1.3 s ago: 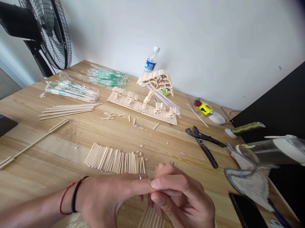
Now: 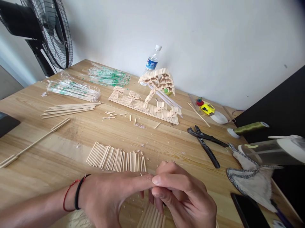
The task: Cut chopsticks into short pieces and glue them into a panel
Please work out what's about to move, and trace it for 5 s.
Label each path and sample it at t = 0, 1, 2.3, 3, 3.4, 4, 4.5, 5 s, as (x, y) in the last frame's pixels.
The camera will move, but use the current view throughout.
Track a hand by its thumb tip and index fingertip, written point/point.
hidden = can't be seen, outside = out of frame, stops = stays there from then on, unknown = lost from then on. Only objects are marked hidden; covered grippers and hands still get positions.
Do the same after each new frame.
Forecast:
small glued chopstick panel: (152, 217) (151, 222) (148, 186) (148, 186) (148, 185) (147, 183) (145, 178) (146, 179)
left hand: outside/(183, 190) outside/(158, 227) (148, 195)/(161, 189) (150, 199)/(161, 190) (148, 195)/(163, 189) (147, 194)/(162, 188) (149, 190)/(159, 184) (149, 191)/(159, 185)
right hand: (156, 187)/(152, 187) (137, 200)/(134, 198) (153, 184)/(152, 185) (160, 185)/(155, 189) (155, 186)/(154, 190) (152, 188)/(152, 187) (144, 183)/(149, 185) (147, 188)/(150, 185)

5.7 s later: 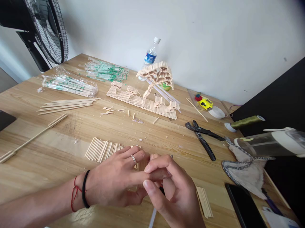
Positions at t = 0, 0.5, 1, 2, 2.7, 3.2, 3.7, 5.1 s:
small glued chopstick panel: (143, 174) (147, 187) (148, 185) (155, 165) (150, 163) (148, 161) (146, 161) (145, 156)
left hand: (146, 185)/(155, 179) (146, 197)/(163, 184) (148, 203)/(172, 168) (154, 205)/(154, 135) (145, 186)/(150, 146) (144, 184)/(152, 143) (142, 183)/(150, 145) (140, 172)/(151, 142)
right hand: (143, 179)/(144, 175) (151, 177)/(145, 175) (159, 173)/(152, 159) (157, 185)/(167, 142) (156, 187)/(158, 142) (147, 178)/(154, 144) (145, 180)/(150, 144) (144, 172)/(150, 139)

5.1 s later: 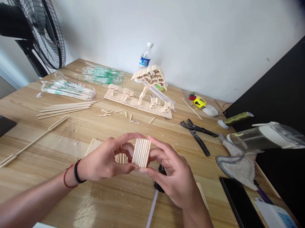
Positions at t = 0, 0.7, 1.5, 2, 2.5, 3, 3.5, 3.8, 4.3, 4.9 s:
small glued chopstick panel: (142, 153) (140, 147) (143, 154) (144, 157) (140, 152) (137, 154) (139, 159) (140, 159) (139, 150) (142, 153)
left hand: (137, 168)/(147, 140) (135, 139)/(137, 159) (137, 168)/(148, 139) (136, 174)/(148, 141) (135, 168)/(143, 140) (135, 169)/(144, 144) (137, 177)/(147, 148) (137, 180)/(147, 144) (140, 166)/(143, 134) (143, 176)/(146, 140)
right hand: (141, 168)/(146, 137) (148, 154)/(142, 136) (140, 167)/(144, 139) (141, 177)/(145, 139) (141, 172)/(144, 135) (141, 172)/(144, 139) (142, 177)/(147, 145) (140, 179)/(147, 143) (144, 168)/(145, 136) (143, 166)/(142, 140)

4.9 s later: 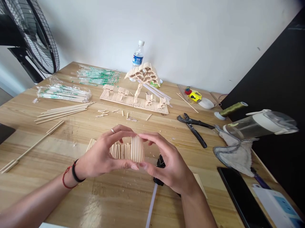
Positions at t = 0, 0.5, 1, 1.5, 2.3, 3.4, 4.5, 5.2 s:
small glued chopstick panel: (137, 149) (142, 145) (140, 140) (138, 141) (137, 145) (135, 150) (137, 147) (134, 146)
left hand: (139, 171)/(141, 136) (130, 145)/(137, 142) (131, 140)/(132, 142) (132, 138)/(129, 145) (131, 140)/(132, 146) (132, 145)/(137, 148) (136, 147)/(139, 148) (134, 147)/(135, 152)
right hand: (139, 162)/(137, 137) (152, 142)/(135, 142) (154, 138)/(137, 142) (148, 141)/(146, 139) (147, 143)/(144, 143) (141, 147)/(136, 146) (138, 147)/(136, 144) (138, 147)/(135, 148)

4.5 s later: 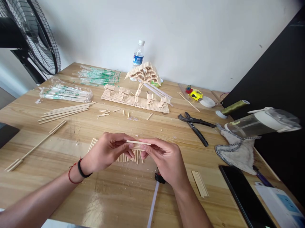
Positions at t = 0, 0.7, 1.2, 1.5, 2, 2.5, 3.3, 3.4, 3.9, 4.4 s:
left hand: (137, 146)/(141, 146) (135, 145)/(137, 151) (136, 143)/(139, 147) (136, 145)/(138, 147) (137, 145)/(142, 149) (135, 145)/(140, 151) (135, 146)/(137, 147) (136, 145)/(138, 144) (129, 143)/(139, 141) (129, 145)/(140, 140)
right hand: (140, 145)/(137, 142) (140, 145)/(137, 147) (139, 146)/(137, 141) (139, 146)/(140, 148) (139, 146)/(139, 149) (137, 146)/(137, 148) (139, 147)/(136, 145) (140, 146)/(138, 143) (138, 146)/(137, 138) (142, 150)/(143, 142)

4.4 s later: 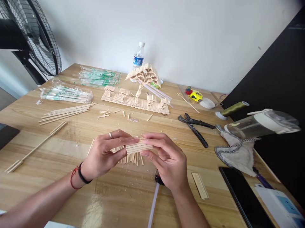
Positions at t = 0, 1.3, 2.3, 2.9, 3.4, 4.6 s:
small glued chopstick panel: (139, 148) (138, 141) (136, 140) (137, 141) stops
black hot glue gun: (159, 177) (159, 177) (190, 164) (171, 160) (167, 164) (171, 161)
left hand: (129, 146)/(141, 142) (135, 148)/(141, 136) (133, 144)/(138, 134) (135, 146)/(139, 137) stops
right hand: (142, 151)/(143, 144) (150, 143)/(150, 127) (179, 165)/(181, 171) (163, 164)/(161, 169) (157, 171)/(154, 165) (160, 165)/(156, 159)

